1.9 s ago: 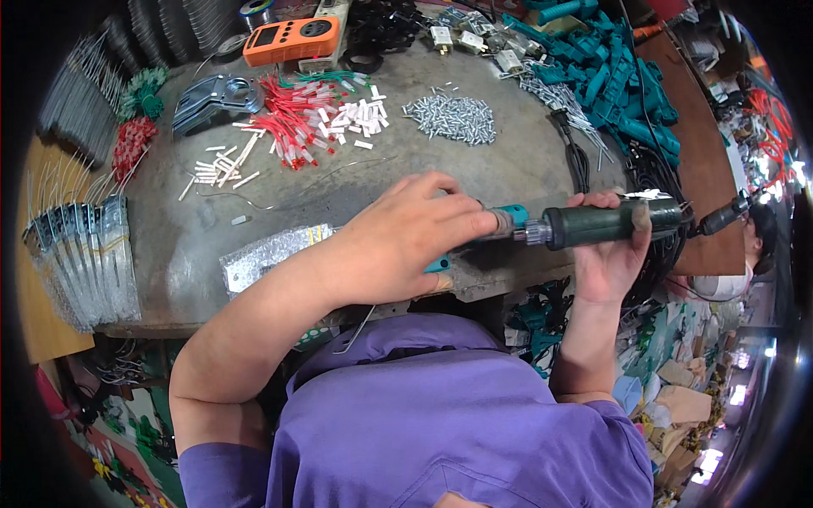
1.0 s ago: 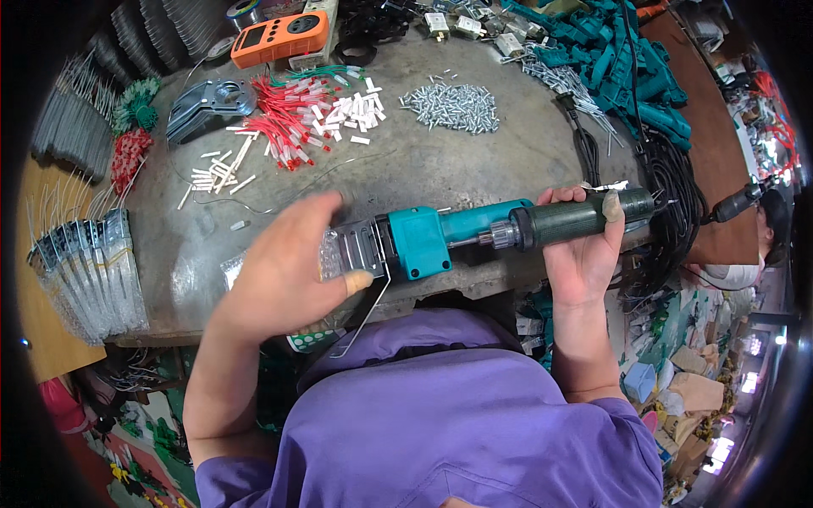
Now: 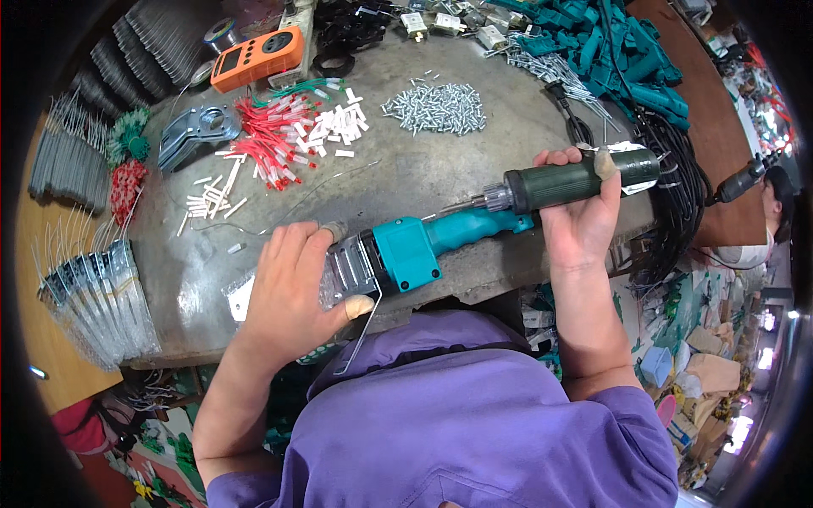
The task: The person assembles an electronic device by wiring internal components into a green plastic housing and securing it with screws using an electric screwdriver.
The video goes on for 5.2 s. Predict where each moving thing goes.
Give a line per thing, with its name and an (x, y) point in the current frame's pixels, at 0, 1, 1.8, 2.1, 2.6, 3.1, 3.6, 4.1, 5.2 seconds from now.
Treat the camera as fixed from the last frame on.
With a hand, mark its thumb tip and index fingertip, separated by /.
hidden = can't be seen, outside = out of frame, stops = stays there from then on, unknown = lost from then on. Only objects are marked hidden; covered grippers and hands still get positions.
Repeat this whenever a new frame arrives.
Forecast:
dark green electric screwdriver: (561, 184) (552, 184) (547, 185) (544, 180) (566, 201) (563, 212) (562, 219) (599, 121) (427, 76)
left hand: (371, 308)/(327, 234) (367, 302)/(338, 253) (374, 302)/(344, 244) (375, 302)/(339, 245) (370, 301)/(318, 223) (366, 300)/(316, 225) (371, 298)/(325, 222) (359, 296)/(350, 221) (361, 296)/(351, 234)
right hand: (609, 156)/(584, 157) (594, 149)/(569, 153) (586, 146)/(562, 152) (586, 142)/(558, 143) (607, 168)/(582, 164) (605, 179)/(579, 181) (601, 192)/(579, 182) (528, 135)/(504, 59) (390, 243)/(321, 110)

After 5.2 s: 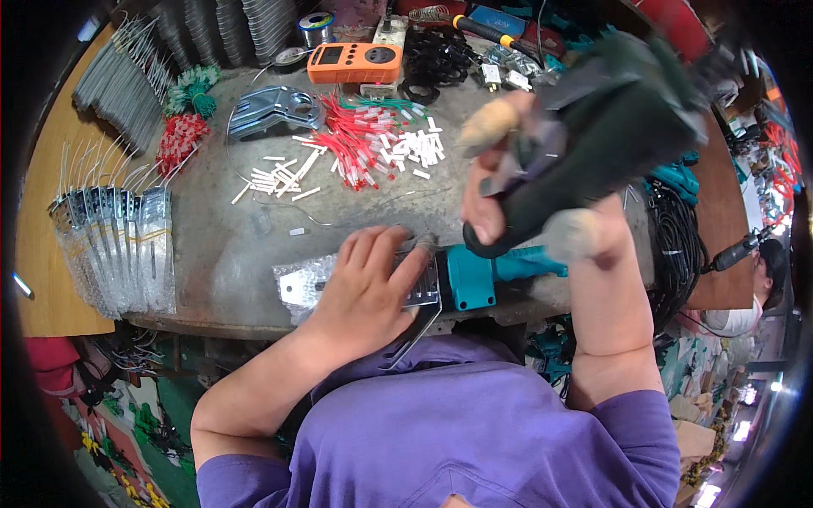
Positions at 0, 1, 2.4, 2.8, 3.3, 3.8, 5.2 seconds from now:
dark green electric screwdriver: (584, 152) (590, 235) (593, 242) (600, 266) (596, 267) (602, 266) (662, 230)
left hand: (410, 302)/(422, 244) (425, 314)/(408, 260) (421, 316)/(401, 265) (426, 317)/(410, 263) (423, 317)/(404, 263) (424, 317)/(405, 263) (303, 235)/(292, 207)
right hand: (567, 239)/(475, 137) (632, 214)/(608, 208) (630, 225)/(609, 216) (640, 247)/(621, 235) (636, 249)/(617, 239) (640, 247)/(623, 237) (665, 220)/(649, 211)

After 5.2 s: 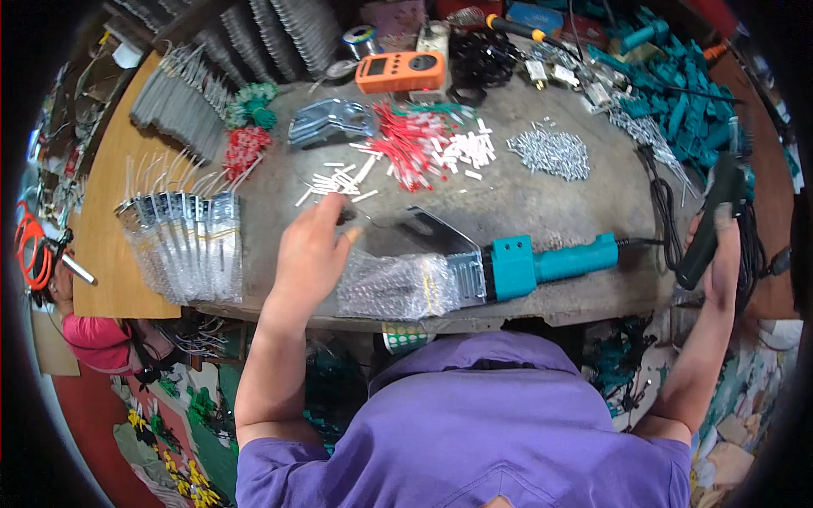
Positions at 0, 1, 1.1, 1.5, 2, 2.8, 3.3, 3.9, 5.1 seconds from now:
dark green electric screwdriver: (711, 222) (685, 219) stops
assembled teal heating tool with black cord: (508, 268) (508, 268) (508, 268) (511, 261) (505, 268) (407, 219) (411, 216) (397, 217) (397, 217)
left hand: (359, 235)/(348, 210) (401, 27)/(401, 9) (397, 48)/(396, 34) (400, 48)/(392, 36) (429, 319)/(416, 256) (360, 292)/(331, 254) (363, 289)/(332, 251) (412, 363)/(370, 317) (405, 354)/(364, 312)
right hand: (714, 212)/(700, 203) (654, 251)/(661, 237) (653, 251)/(659, 237) (656, 239)/(660, 229) (647, 154)/(657, 139) (444, 38)/(441, 37) (422, 52)/(428, 49) (422, 281)/(411, 259) (450, 317)/(430, 271)

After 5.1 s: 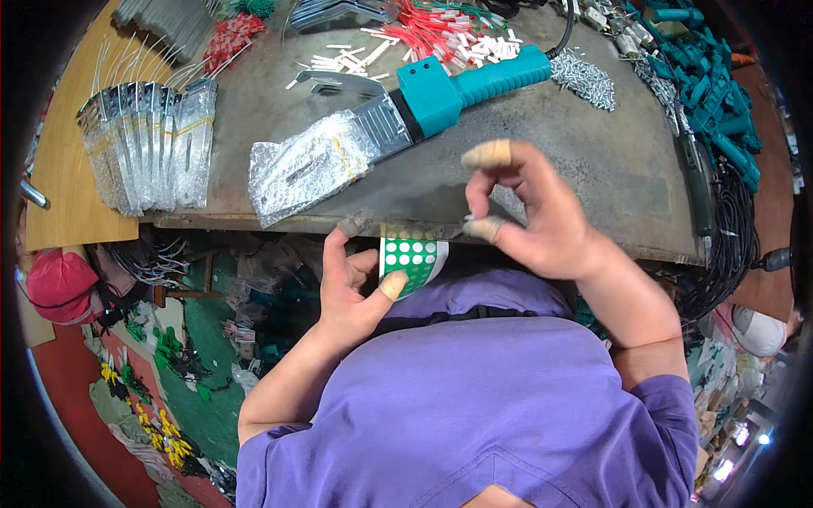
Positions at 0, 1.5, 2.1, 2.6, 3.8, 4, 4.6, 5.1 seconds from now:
assembled teal heating tool with black cord: (428, 97) (428, 101) (429, 103) (432, 98) (428, 110) stops
left hand: (402, 276)/(356, 223) (377, 194)/(350, 131) (373, 192)/(349, 129) (378, 190)/(353, 125) (393, 188)/(363, 135) (396, 194)/(363, 138) (396, 188)/(365, 135) (396, 186)/(362, 135)
right hand: (473, 226)/(461, 163) (476, 66)/(464, 25) (451, 68)/(441, 33) (485, 87)/(483, 56) outside stops

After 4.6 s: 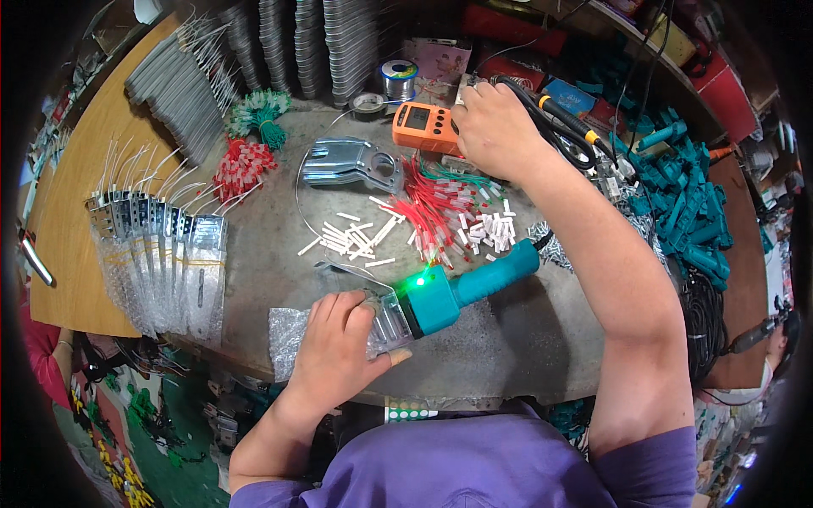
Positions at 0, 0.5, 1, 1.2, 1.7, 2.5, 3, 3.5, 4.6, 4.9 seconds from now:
assembled teal heating tool with black cord: (429, 300) (430, 299) (431, 297) (431, 296) (432, 296) (286, 383) (251, 456) hidden hidden hidden
left hand: (394, 356)/(370, 314) (395, 354)/(368, 314) (396, 352)/(372, 311) (395, 352)/(373, 309) (398, 349)/(377, 304) (330, 385)/(242, 359) (144, 434)/(152, 410) (269, 472)/(261, 469) (459, 409)/(449, 410) (463, 416)/(451, 390)
right hand: (464, 130)/(466, 120) (463, 129)/(466, 117) (463, 128)/(466, 119) (463, 129)/(466, 120) (488, 115)/(480, 40) outside (310, 301)/(286, 231) (460, 309)/(443, 270) (465, 404)/(475, 365) (484, 353)/(489, 328)

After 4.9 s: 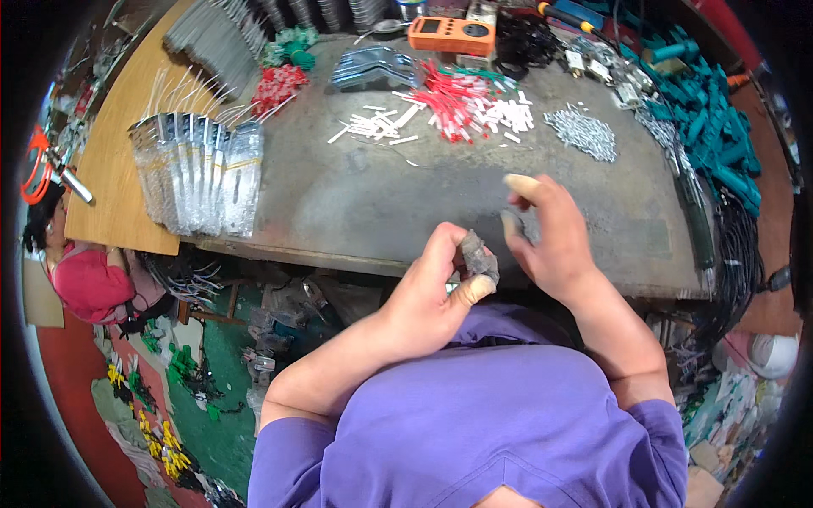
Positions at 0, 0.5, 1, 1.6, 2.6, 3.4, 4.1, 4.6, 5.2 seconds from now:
bubble-wrapped heating plate with white wires: (241, 179) (250, 172) (262, 172) (380, 188) (451, 215) (469, 212) (461, 213) (492, 203) (492, 203)
bent metal stand bracket: (375, 65) (375, 65) (370, 66) (462, 94) (515, 175) (528, 163) (519, 155) (579, 155) (579, 155)
black plastic collar ring: hidden hidden hidden hidden (523, 69) (581, 228) (552, 225) (598, 204) (598, 204)
teal plastic housing half: hidden hidden hidden hidden hidden hidden (694, 135) (689, 111) (563, 274)
left hand: (489, 285)/(476, 254) (280, 159)/(253, 146) (286, 168)/(250, 154) (401, 212)/(380, 159) (531, 251)/(545, 245) (534, 240)/(560, 192) (533, 255)/(547, 203) (559, 269)/(543, 172) (533, 249)/(521, 226)
right hand: (511, 225)/(510, 182) (470, 158)/(466, 131) (384, 73)/(392, 57) (478, 119)/(479, 116) (524, 88)/(520, 79) (564, 262)/(572, 204) (689, 131)/(695, 128) (713, 182)/(717, 166) (656, 136)/(656, 129)

